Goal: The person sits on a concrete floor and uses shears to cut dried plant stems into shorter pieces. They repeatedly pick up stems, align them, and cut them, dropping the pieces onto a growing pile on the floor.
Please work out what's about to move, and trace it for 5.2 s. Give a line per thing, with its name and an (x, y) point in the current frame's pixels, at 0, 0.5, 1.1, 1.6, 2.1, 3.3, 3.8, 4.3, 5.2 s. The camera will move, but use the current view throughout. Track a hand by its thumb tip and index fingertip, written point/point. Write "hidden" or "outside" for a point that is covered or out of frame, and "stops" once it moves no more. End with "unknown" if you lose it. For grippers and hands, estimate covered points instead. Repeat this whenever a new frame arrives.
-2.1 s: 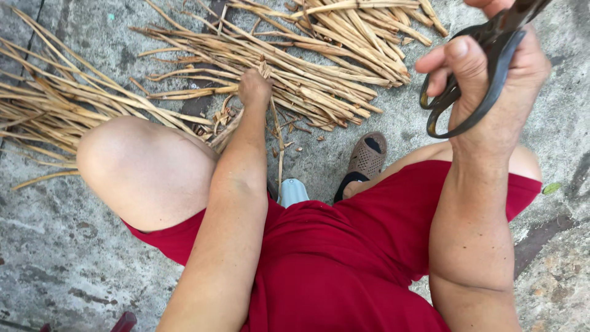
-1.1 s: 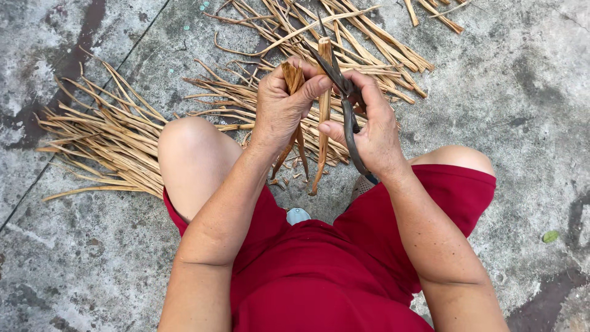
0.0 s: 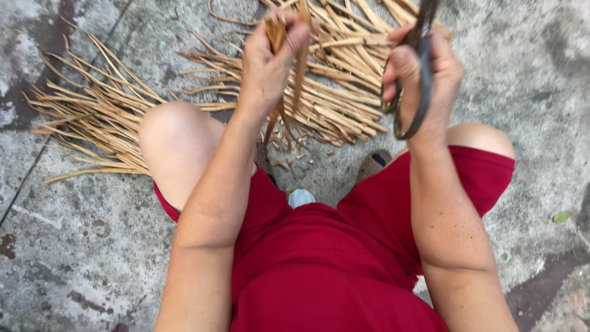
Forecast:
black metal shears: (418, 51) (465, 84) (472, 58) (495, 53) (377, 66) (349, 72) (414, 53) (480, 90) (506, 63)
bunch of dried plant stems: (282, 65) (299, 105) (309, 127) (358, 60) (311, 84) (309, 90) (290, 67) (270, 78) (315, 95)
right hand: (396, 48)/(394, 45) (485, 61)/(456, 65) (479, 40)/(456, 57) (483, 27)/(479, 29) (335, 101)/(386, 38) (314, 94)/(340, 56) (386, 49)/(400, 32) (501, 62)/(471, 83) (508, 36)/(498, 43)

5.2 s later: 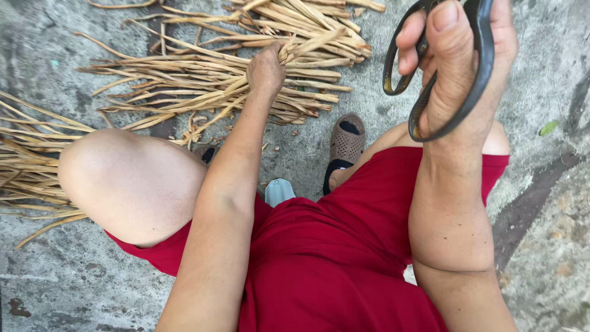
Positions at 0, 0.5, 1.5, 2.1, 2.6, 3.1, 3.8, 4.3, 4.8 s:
black metal shears: (452, 46) (443, 18) (247, 122) (245, 123) (327, 70) (405, 99) (434, 76) (445, 25) (338, 85)
bunch of dried plant stems: (258, 74) (271, 91) (202, 146) (201, 143) (155, 131) (191, 90) (233, 106) (213, 93) (225, 149)
left hand: (279, 64)/(283, 45) (297, 79)/(301, 71) (196, 118)/(188, 100) (201, 115)/(194, 97) (137, 100)/(143, 84) (257, 56)/(249, 51) (259, 94)/(258, 93) (245, 85)/(244, 74) (257, 144)/(248, 119)
right hand: (448, 13)/(440, 11) (377, 27)/outside (230, 178)/(240, 91) (222, 167)/(232, 103) (289, 81)/(298, 56) (422, 77)/(397, 66) (441, 44)/(417, 48) (386, 28)/outside (277, 129)/(293, 64)

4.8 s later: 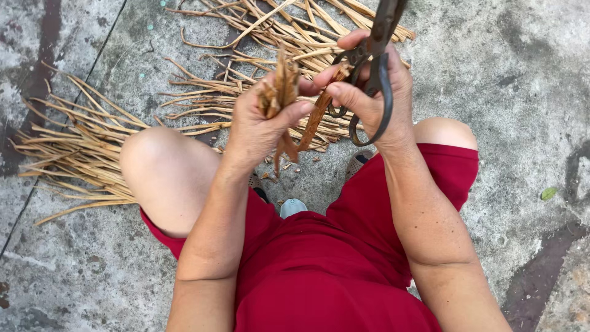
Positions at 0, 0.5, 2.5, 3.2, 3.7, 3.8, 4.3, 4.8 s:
black metal shears: (375, 57) (324, 79) (436, 85) (427, 49) (405, 34) (403, 32) (360, 57) (332, 74)
bunch of dried plant stems: (283, 106) (266, 102) (244, 103) (292, 133) (318, 60) (312, 59) (293, 105) (281, 96)
left hand: (308, 104)/(304, 87) (279, 76)/(277, 67) (304, 93)/(301, 86) (326, 136)/(329, 126) (334, 48)/(334, 40) (326, 41)/(327, 35) (311, 93)/(310, 76) (288, 64)/(288, 53)
right hand: (328, 86)/(346, 44) (294, 124)/(322, 61) (441, 61)/(424, 74) (409, 44)/(403, 46) (374, 49)/(392, 21) (370, 51)/(391, 18) (325, 82)/(344, 43) (304, 105)/(329, 54)

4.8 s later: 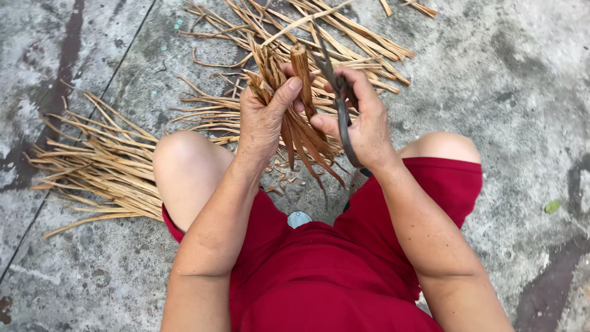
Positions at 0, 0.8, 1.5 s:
black metal shears: (338, 90) (319, 100) (320, 104)
right hand: (311, 120)/(335, 73) (292, 136)/(317, 81) (295, 129)/(315, 96)

